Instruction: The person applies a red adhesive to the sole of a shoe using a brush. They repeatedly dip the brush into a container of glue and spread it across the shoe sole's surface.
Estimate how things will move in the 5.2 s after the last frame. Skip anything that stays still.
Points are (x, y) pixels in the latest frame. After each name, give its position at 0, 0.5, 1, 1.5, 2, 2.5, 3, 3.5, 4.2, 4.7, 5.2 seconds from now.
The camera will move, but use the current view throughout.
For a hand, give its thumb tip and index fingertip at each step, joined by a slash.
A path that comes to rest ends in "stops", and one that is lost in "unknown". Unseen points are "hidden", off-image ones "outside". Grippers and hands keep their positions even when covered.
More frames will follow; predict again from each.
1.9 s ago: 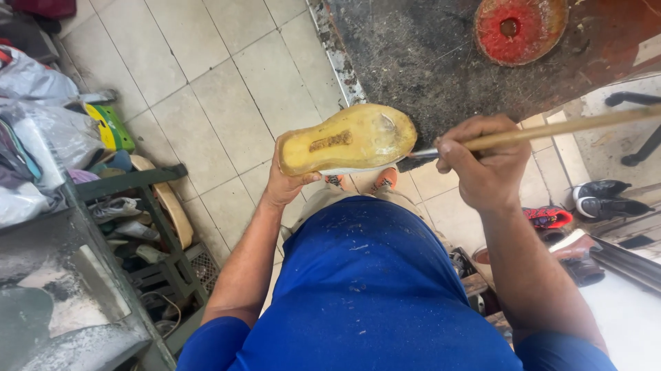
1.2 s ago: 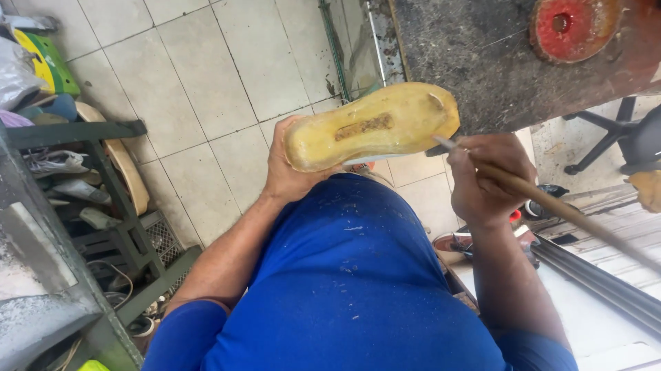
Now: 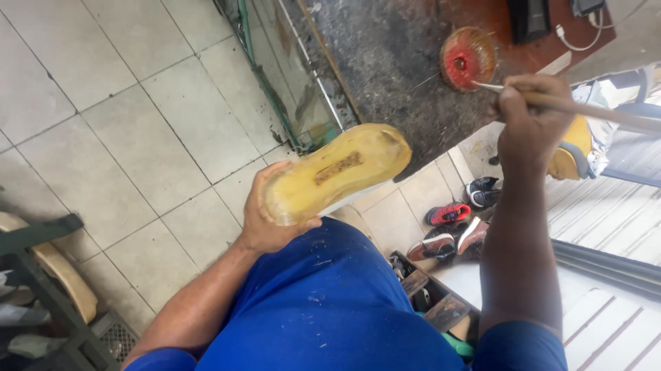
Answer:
white shoe with yellow sole: (337, 172) (354, 114) (350, 117) (352, 119) (348, 120) (350, 124) (349, 126) (347, 124) (348, 117) stops
long wooden-handled glue brush: (570, 106) (586, 24) (582, 33) (555, 55) (488, 38) (510, 48) (517, 35) (488, 40) (427, 158) (445, 158) (438, 141)
left hand: (316, 224)/(284, 164) (347, 172)/(299, 116) (345, 175)/(293, 120) (343, 185)/(303, 115) (331, 177)/(304, 117) (330, 177)/(301, 123) (328, 177)/(301, 123) (327, 180)/(303, 123) (334, 177)/(308, 123) (339, 176)/(306, 117) (340, 174)/(306, 115)
right hand: (505, 90)/(502, 93) (478, 49)/(490, 48) (506, 37)/(513, 36) (530, 43)/(545, 45) (400, 67)/(412, 63) (430, 61)/(433, 69) (427, 53)/(433, 57) (403, 67)/(411, 63) (329, 164)/(339, 168) (352, 159)/(361, 172) (350, 144)/(358, 148)

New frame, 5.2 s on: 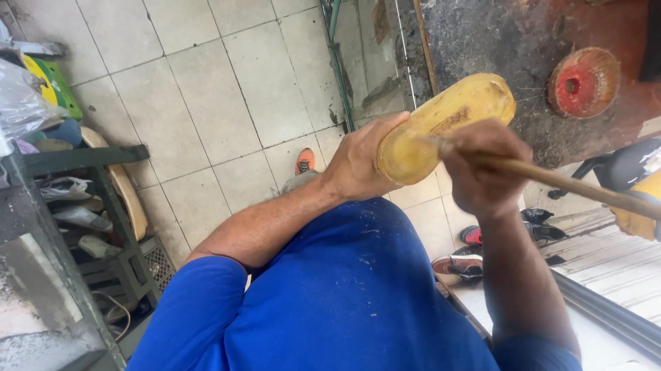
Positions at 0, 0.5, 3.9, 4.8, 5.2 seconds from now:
long wooden-handled glue brush: (545, 176) (557, 162) (545, 126) outside outside
left hand: (417, 178)/(404, 113) (405, 164)/(402, 103) outside (492, 42)/outside (552, 103)/(617, 42)
right hand: (442, 154)/(453, 161) (458, 142)/(472, 159) (553, 118)/(553, 125) (605, 101)/(615, 105) (600, 86)/(611, 86)

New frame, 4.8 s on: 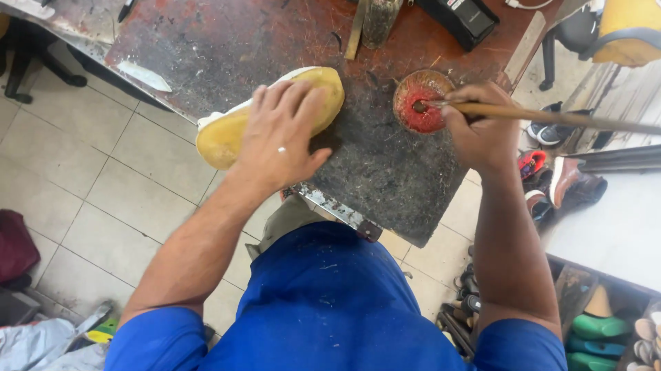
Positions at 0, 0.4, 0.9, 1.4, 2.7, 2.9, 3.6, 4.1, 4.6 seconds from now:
white shoe with yellow sole: (268, 117) (269, 119) (269, 119) (269, 119) (297, 158) (319, 162) (321, 185) (319, 196) (321, 210)
long wooden-handled glue brush: (542, 117) (544, 71) (539, 52) (536, 60) (432, 138) (434, 151) (471, 218) (457, 236) (465, 259)
left hand: (323, 153)/(322, 93) (409, 139)/(406, 76) (409, 135)/(395, 75) (420, 137)/(401, 75) (338, 210)/(246, 121) (358, 212)/(275, 129) (344, 221)/(277, 169) (337, 238)/(282, 181) (340, 261)/(290, 197)
right hand: (444, 107)/(453, 105) (432, 97)/(439, 93) (430, 96)/(438, 92) (470, 67)/(482, 69) (362, 148)/(360, 136) (370, 166)/(366, 152) (386, 219)/(398, 211) (373, 242)/(388, 230) (385, 267)/(398, 263)

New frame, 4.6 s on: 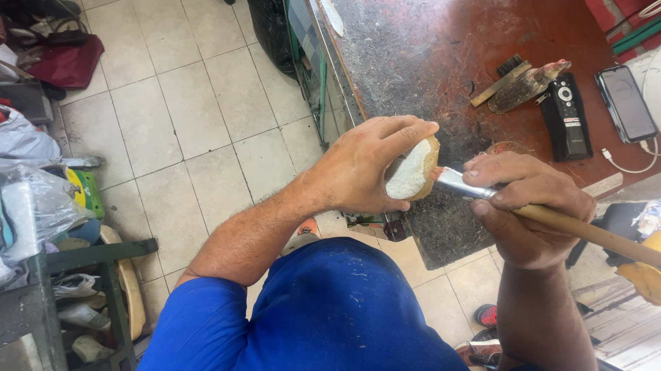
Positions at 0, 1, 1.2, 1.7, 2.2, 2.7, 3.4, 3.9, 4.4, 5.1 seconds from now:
white shoe with yellow sole: (413, 169) (388, 173) (387, 175) (369, 173) (360, 173) (354, 171) (352, 178) (351, 176) (346, 170) (347, 166)
long wooden-handled glue brush: (553, 218) (528, 208) (520, 205) (500, 193) (484, 156) (473, 172) (464, 171) (483, 162) (479, 150) (453, 155)
left hand: (405, 209)/(435, 127) (401, 187)/(411, 136) (385, 200)/(409, 138) (371, 226)/(400, 139) (369, 223)/(380, 133) (367, 209)/(359, 137) (344, 222)/(369, 146) (339, 213)/(370, 140) (341, 218)/(359, 137) (350, 203)/(349, 138)
right hand: (477, 205)/(495, 202) (451, 194)/(471, 191) (441, 197)/(458, 192) (421, 197)/(434, 189) (415, 150)/(435, 147) (400, 161)/(420, 158) (392, 185)/(403, 175) (404, 150)/(414, 157) (413, 137)/(423, 137) (381, 162)/(398, 153)

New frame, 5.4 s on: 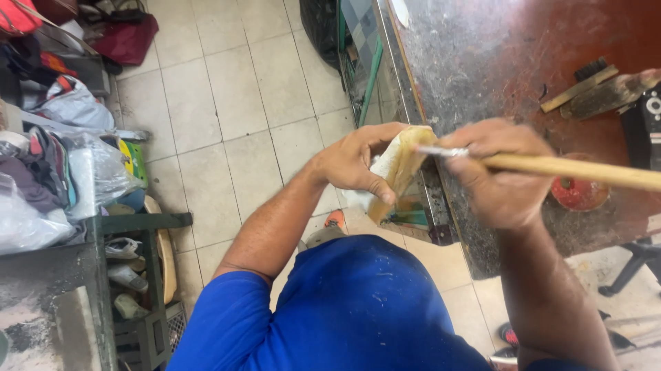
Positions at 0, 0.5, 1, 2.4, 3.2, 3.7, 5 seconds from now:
white shoe with yellow sole: (396, 172) (387, 174) (383, 172) (447, 111) (484, 89) (468, 99) (468, 99)
long wooden-handled glue brush: (539, 165) (563, 154) (572, 130) (645, 315) (605, 186) (608, 164) (608, 164)
grimy glue bottle: (609, 95) (609, 95) (609, 95) (609, 95) (609, 95) (609, 95) (627, 181)
left hand: (389, 201)/(424, 140) (375, 155)/(415, 148) (370, 159)/(422, 145) (463, 39)/(469, 52) (563, 58)/(542, 41) (540, 215)/(547, 181) (555, 208)/(576, 135)
right hand: (447, 164)/(464, 156) (464, 142)/(478, 144) (495, 108)/(501, 108) (595, 262)/(604, 255) (623, 235)/(629, 214) (589, 107)/outside (644, 191)/(628, 168)

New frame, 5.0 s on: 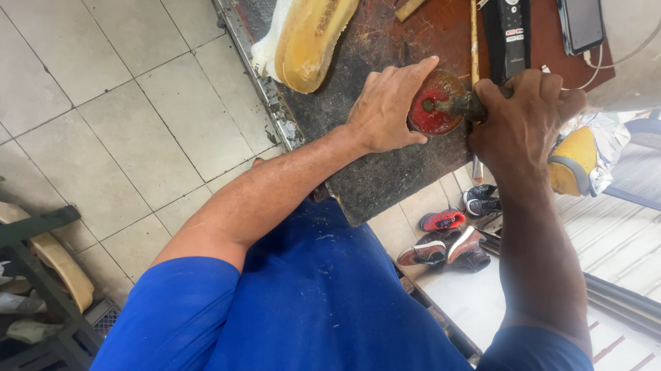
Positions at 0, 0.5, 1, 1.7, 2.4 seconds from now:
grimy glue bottle: (485, 105) (482, 104) (487, 102) (488, 117) (470, 15)
left hand: (427, 144)/(433, 60) (427, 144)/(433, 59) (426, 144)/(433, 59) (427, 144)/(434, 60) (417, 158)/(412, 83)
right hand: (499, 114)/(485, 91) (494, 116)/(482, 89) (498, 105)/(491, 93) (484, 132)/(486, 100) (432, 41)/(479, 10)

